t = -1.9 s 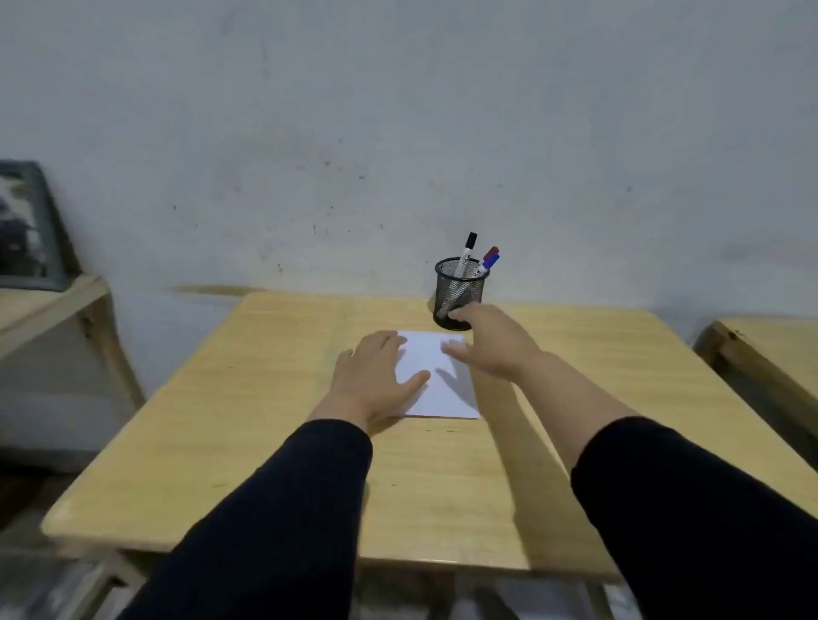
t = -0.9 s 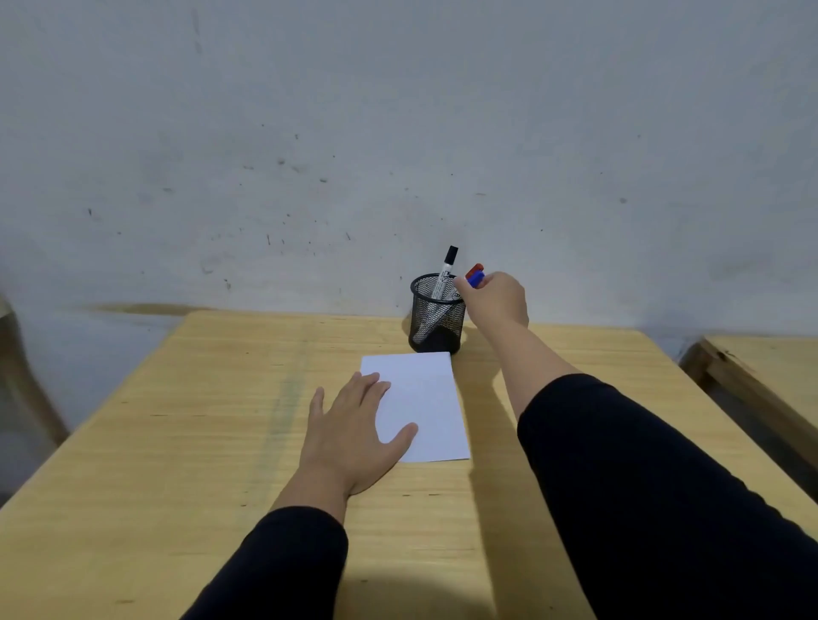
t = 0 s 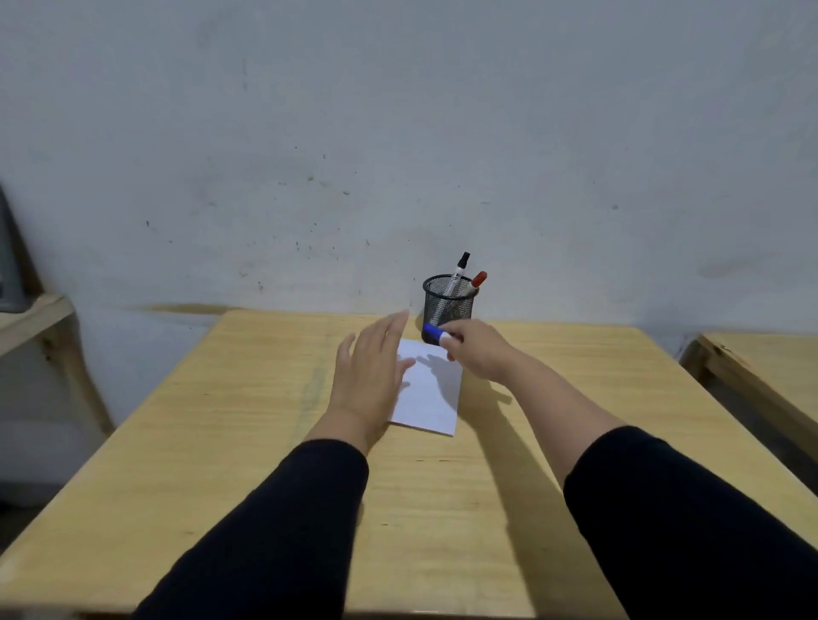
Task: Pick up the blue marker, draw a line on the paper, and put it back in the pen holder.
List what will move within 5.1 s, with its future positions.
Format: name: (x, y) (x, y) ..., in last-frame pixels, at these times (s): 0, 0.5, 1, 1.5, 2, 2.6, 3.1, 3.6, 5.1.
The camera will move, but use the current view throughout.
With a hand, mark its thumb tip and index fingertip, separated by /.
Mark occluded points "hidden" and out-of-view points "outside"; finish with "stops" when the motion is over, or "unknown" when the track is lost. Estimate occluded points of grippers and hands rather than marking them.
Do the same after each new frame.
blue marker: (451, 340) (429, 332) (448, 332) (470, 316) (459, 327) (447, 319) (430, 322) (426, 324) (446, 282)
white sheet of paper: (421, 386) (416, 388) (416, 388) (416, 388) (436, 391) (446, 392) stops
blue marker cap: (433, 331) (402, 333) (412, 351) (363, 374) (392, 399) (388, 392) (385, 387) (385, 387) (403, 310)
left hand: (410, 359)/(401, 312) (392, 328)/(389, 327) (399, 344)/(400, 354) (359, 371)/(350, 373) (393, 391)/(379, 393) (408, 390)/(400, 362) (408, 390)/(396, 360) (407, 389)/(396, 360) (397, 312)/(406, 311)
right hand: (443, 338)/(430, 343) (423, 332)/(425, 319) (436, 323)/(427, 344) (459, 303)/(448, 325) (450, 313)/(440, 332) (427, 316)/(425, 323) (414, 325)/(417, 340) (413, 329)/(418, 344) (423, 286)/(425, 305)

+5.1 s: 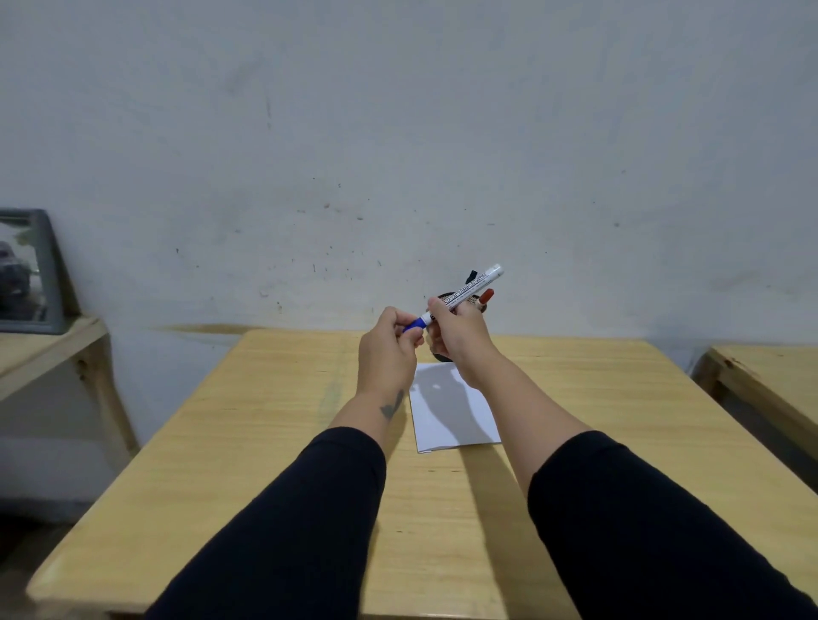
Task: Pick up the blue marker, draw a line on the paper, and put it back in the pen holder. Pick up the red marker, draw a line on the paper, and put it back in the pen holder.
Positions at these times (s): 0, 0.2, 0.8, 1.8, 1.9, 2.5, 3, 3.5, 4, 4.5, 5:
red marker: (477, 306) (477, 306) (477, 306) (477, 306) (477, 306) (486, 253) (446, 359) (456, 320) (458, 333) (451, 335) (450, 347)
blue marker cap: (414, 326) (406, 321) (442, 279) (455, 279) stops
red marker cap: (487, 295) (487, 295) (487, 295) (487, 295) (487, 295) (488, 211) (426, 355) (419, 331) (420, 356) (413, 391) (411, 390)
left hand: (409, 328)/(417, 327) (402, 322)/(410, 322) (417, 335)/(400, 311) (417, 396)/(405, 367) (417, 396)/(405, 367) (417, 396)/(405, 367) (424, 359)/(430, 339) (410, 328)/(416, 336) (408, 351)/(412, 376) (406, 386)/(412, 394) (406, 387)/(410, 387)
right hand: (433, 304)/(435, 321) (428, 298)/(434, 316) (466, 295)/(462, 290) (465, 294)/(485, 279) (476, 299)/(492, 287) (489, 223)/(480, 218) (437, 359)/(443, 356) (459, 314)/(455, 339) (460, 325)/(443, 342) (435, 333)/(425, 341) (438, 348)/(431, 365)

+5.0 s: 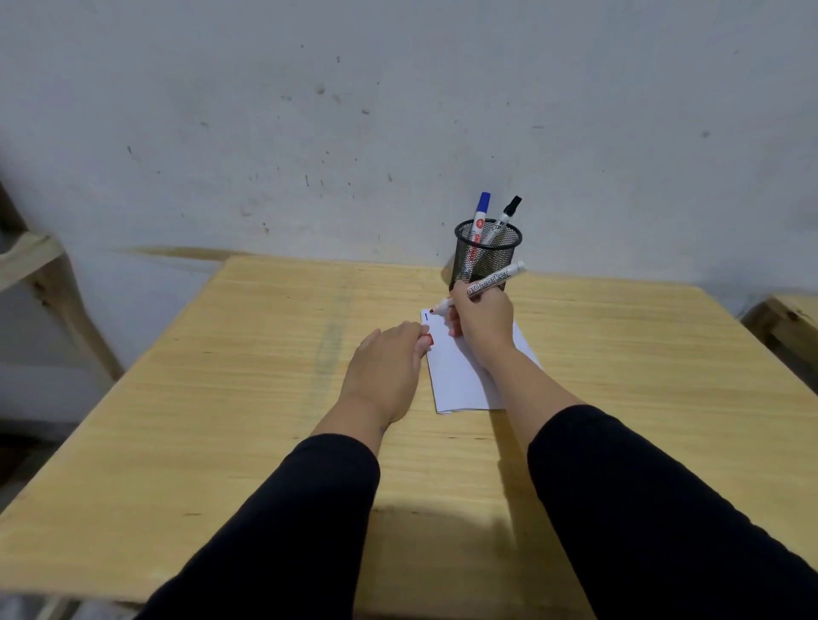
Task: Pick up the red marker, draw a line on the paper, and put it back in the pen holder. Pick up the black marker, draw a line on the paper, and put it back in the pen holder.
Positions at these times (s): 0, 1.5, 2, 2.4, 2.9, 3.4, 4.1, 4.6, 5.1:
red marker: (478, 288) (516, 260) (515, 260) (473, 264) (533, 180) (514, 238) (503, 235) stops
black marker: (492, 236) (492, 236) (492, 236) (492, 236) (492, 236) (492, 236) (489, 242) (536, 115) (491, 271)
red marker cap: (428, 339) (443, 295) (456, 289) (425, 279) (513, 147) (534, 201) (508, 197) stops
black marker cap: (513, 205) (513, 205) (513, 205) (513, 205) (513, 205) (513, 205) (534, 132) (555, 59) (465, 257)
left hand: (421, 335)/(425, 333) (429, 285)/(441, 310) (445, 280)/(454, 303) (421, 264)/(422, 291) (447, 326)/(416, 297) (443, 351)/(411, 314) (444, 349)/(411, 311) (445, 353)/(412, 315) (450, 291)/(452, 241)
right hand: (460, 288)/(451, 307) (487, 260)/(480, 278) (470, 254)/(467, 277) (490, 248)/(517, 235) (528, 173)/(522, 164) (515, 224)/(515, 230) (491, 213)/(498, 224) (540, 83)/(535, 83) (474, 265)/(473, 267)

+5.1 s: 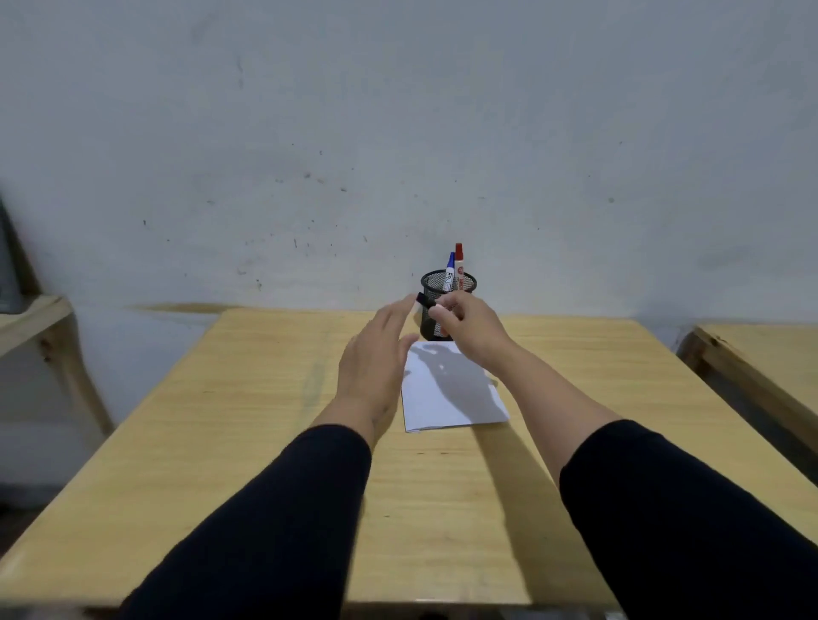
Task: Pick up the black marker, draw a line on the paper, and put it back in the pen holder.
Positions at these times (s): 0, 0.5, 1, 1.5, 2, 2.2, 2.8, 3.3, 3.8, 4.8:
black marker: (444, 311) (440, 313) (460, 311) (454, 305) (442, 319) (441, 320) (439, 321) (445, 318) (454, 302) (434, 330)
black marker cap: (426, 300) (404, 313) (416, 332) (401, 365) (399, 371) (398, 373) (397, 376) (395, 375) (397, 337) (399, 347)
left hand: (413, 328)/(412, 288) (383, 315)/(396, 305) (401, 328)/(407, 346) (398, 364)/(403, 359) (396, 367)/(400, 362) (411, 378)/(401, 359) (414, 382)/(399, 357) (394, 372)/(399, 357) (399, 337)/(406, 339) (393, 337)/(399, 357)
right hand: (432, 307)/(433, 309) (444, 299)/(455, 308) (456, 300)/(445, 316) (434, 306)/(424, 316) (427, 325)/(426, 340) (425, 326)/(425, 337) (422, 328)/(425, 339) (428, 327)/(428, 339) (431, 305)/(429, 319) (444, 324)/(449, 276)

